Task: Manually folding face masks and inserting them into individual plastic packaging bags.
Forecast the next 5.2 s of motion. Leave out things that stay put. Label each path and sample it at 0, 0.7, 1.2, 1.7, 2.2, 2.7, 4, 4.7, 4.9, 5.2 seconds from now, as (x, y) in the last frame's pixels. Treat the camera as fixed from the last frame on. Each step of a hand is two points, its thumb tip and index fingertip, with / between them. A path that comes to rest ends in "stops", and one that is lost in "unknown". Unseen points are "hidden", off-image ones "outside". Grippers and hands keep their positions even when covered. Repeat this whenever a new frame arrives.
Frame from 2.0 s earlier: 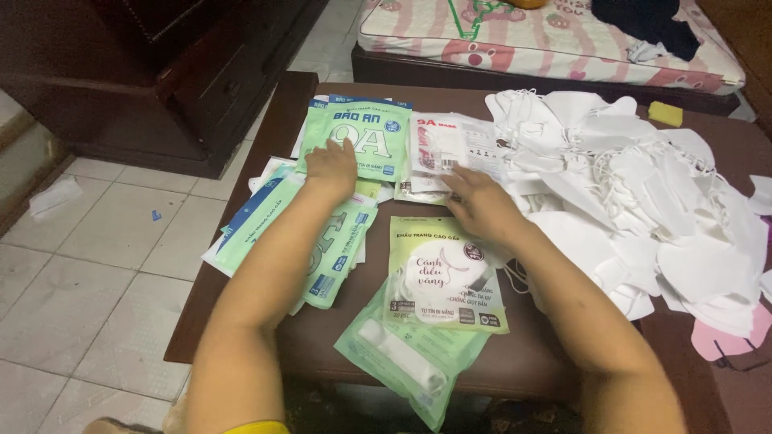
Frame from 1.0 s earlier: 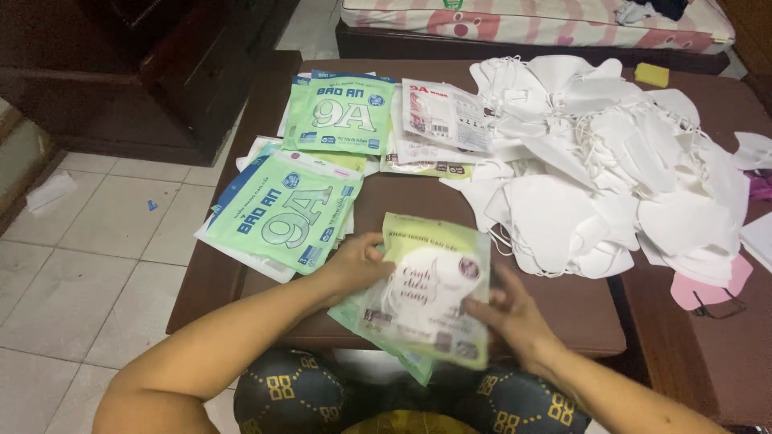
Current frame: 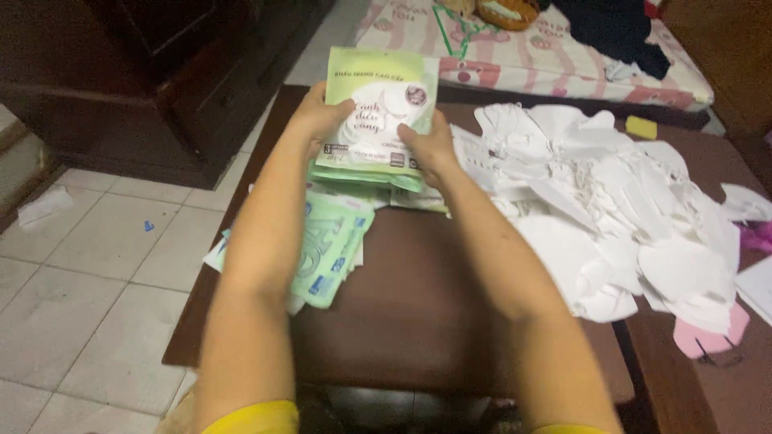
yellow-green mask pouch: (376, 113) (367, 131) (369, 134) (363, 130) stops
white 9A mask pouch: (468, 151) (449, 151) (437, 144) (453, 151) (433, 149) (436, 143) (426, 143) (428, 145) (430, 153) (430, 153)
left hand: (362, 107)/(347, 91) (368, 108)/(350, 104) (388, 136)/(361, 121) (452, 190)/(452, 143) (462, 187)/(472, 170) (459, 177)/(462, 156) (440, 182)/(453, 158) (462, 208)/(472, 165) (481, 236)/(483, 201) (465, 224)/(463, 219)
right hand: (395, 127)/(421, 111) (483, 139)/(497, 137) (435, 155)/(471, 133) (508, 172)/(512, 151) (522, 186)/(519, 177) (488, 186)/(483, 181) (485, 196)/(476, 188) (538, 198)/(529, 181) (542, 224)/(539, 202) (513, 274)/(524, 242)

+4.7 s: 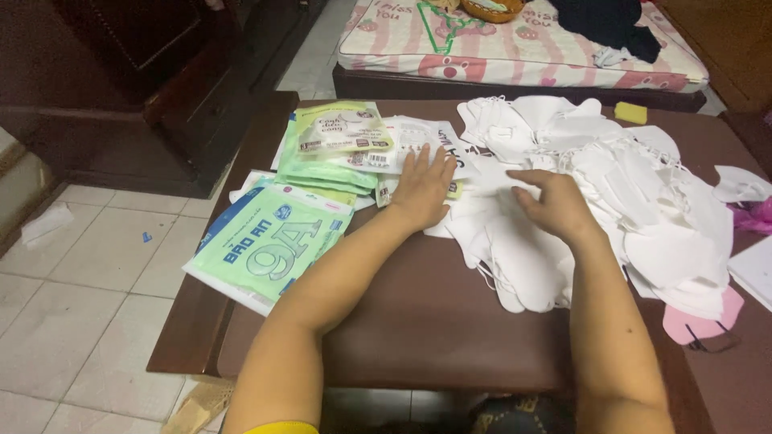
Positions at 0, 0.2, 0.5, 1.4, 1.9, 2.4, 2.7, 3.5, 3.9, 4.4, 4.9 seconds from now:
stack of white face masks: hidden hidden hidden (454, 255) (446, 243) (453, 256) (438, 240) (438, 240) (459, 249) (451, 247) (447, 241)
white folded face mask: hidden hidden hidden hidden hidden hidden (501, 252) (502, 250) (466, 238) (451, 240) (447, 235)
left hand: (444, 204)/(452, 159) (464, 231)/(466, 196) (449, 220)/(448, 215) (452, 240)/(451, 230) (445, 229)/(426, 195) (463, 239)/(456, 233) (438, 221)/(427, 211) (420, 226)/(426, 213) (445, 210)/(448, 214) (436, 233)/(429, 201) (432, 223)/(436, 213)
right hand: (520, 190)/(510, 173) (526, 216)/(522, 193) (500, 269)/(511, 236) (485, 254)/(517, 226) (542, 229)/(546, 224) (489, 234)/(487, 229) (515, 245)/(535, 223) (521, 238)/(544, 219) (497, 231)/(501, 232) (526, 229)/(551, 197) (556, 216)/(554, 209)

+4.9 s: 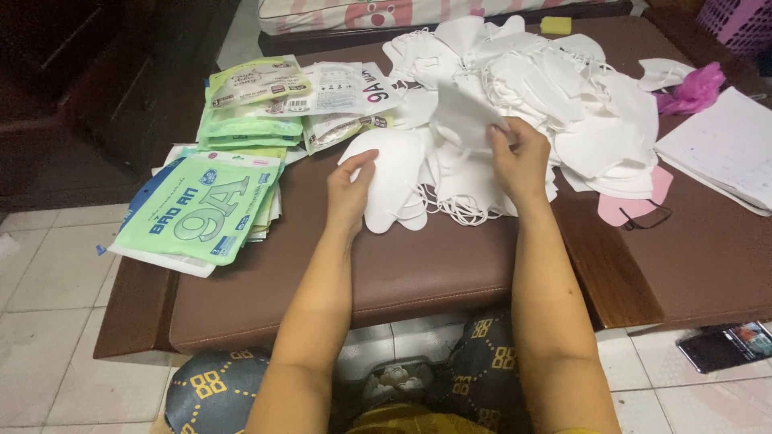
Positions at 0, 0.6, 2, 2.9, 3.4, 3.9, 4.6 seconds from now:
stack of white face masks: (390, 178) (398, 182) (397, 185) (397, 182) (398, 184) (397, 182) (400, 197)
white folded face mask: (468, 117) (399, 168) hidden hidden hidden hidden hidden
white folded face mask: hidden hidden hidden (465, 173) (461, 173) (399, 172) hidden
white folded face mask: hidden hidden hidden hidden hidden (472, 172) (435, 163)
left hand: (370, 162)/(374, 151) (380, 174)/(351, 132) (375, 170)/(382, 160) (375, 163)/(370, 158) (375, 173)/(384, 160) (372, 165)/(367, 157) (380, 150)/(393, 161)
right hand: (492, 130)/(489, 123) (459, 161)/(454, 154) (481, 170)/(489, 157) (480, 175)/(495, 152) (459, 165)/(465, 152) (490, 162)/(504, 142) (470, 147)/(473, 141)

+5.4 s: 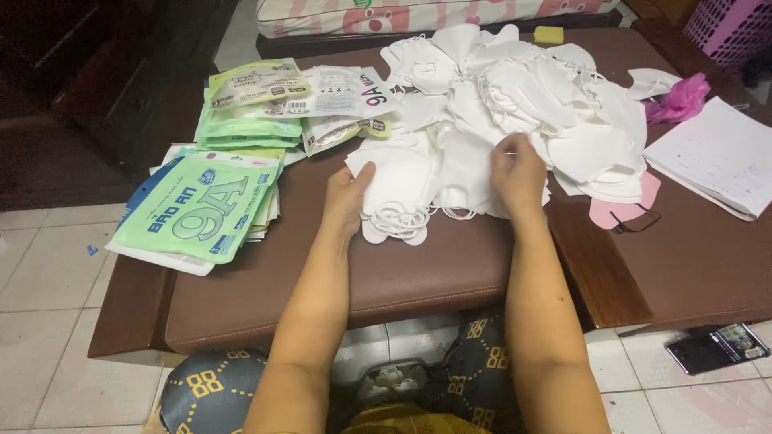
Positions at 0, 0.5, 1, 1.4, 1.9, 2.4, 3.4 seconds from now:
stack of white face masks: (397, 186) (408, 198) (407, 195) (410, 194) (410, 186) (410, 168) (418, 185)
white folded face mask: (468, 171) (413, 189) (410, 185) (413, 185) (412, 177) hidden hidden
white folded face mask: hidden hidden (467, 178) (468, 177) (477, 142) (410, 152) hidden
white folded face mask: hidden hidden hidden hidden hidden (478, 179) (463, 171)
left hand: (376, 160)/(374, 167) (396, 169)/(393, 177) (391, 169)/(387, 170) (393, 168)/(388, 168) (393, 162)/(390, 165) (385, 142)/(379, 140) (408, 164)/(420, 156)
right hand: (498, 152)/(499, 148) (439, 161)/(442, 157) (470, 172)/(482, 154) (477, 170)/(484, 149) (511, 134)/(520, 126) (488, 159)/(502, 149) (487, 154)/(489, 152)

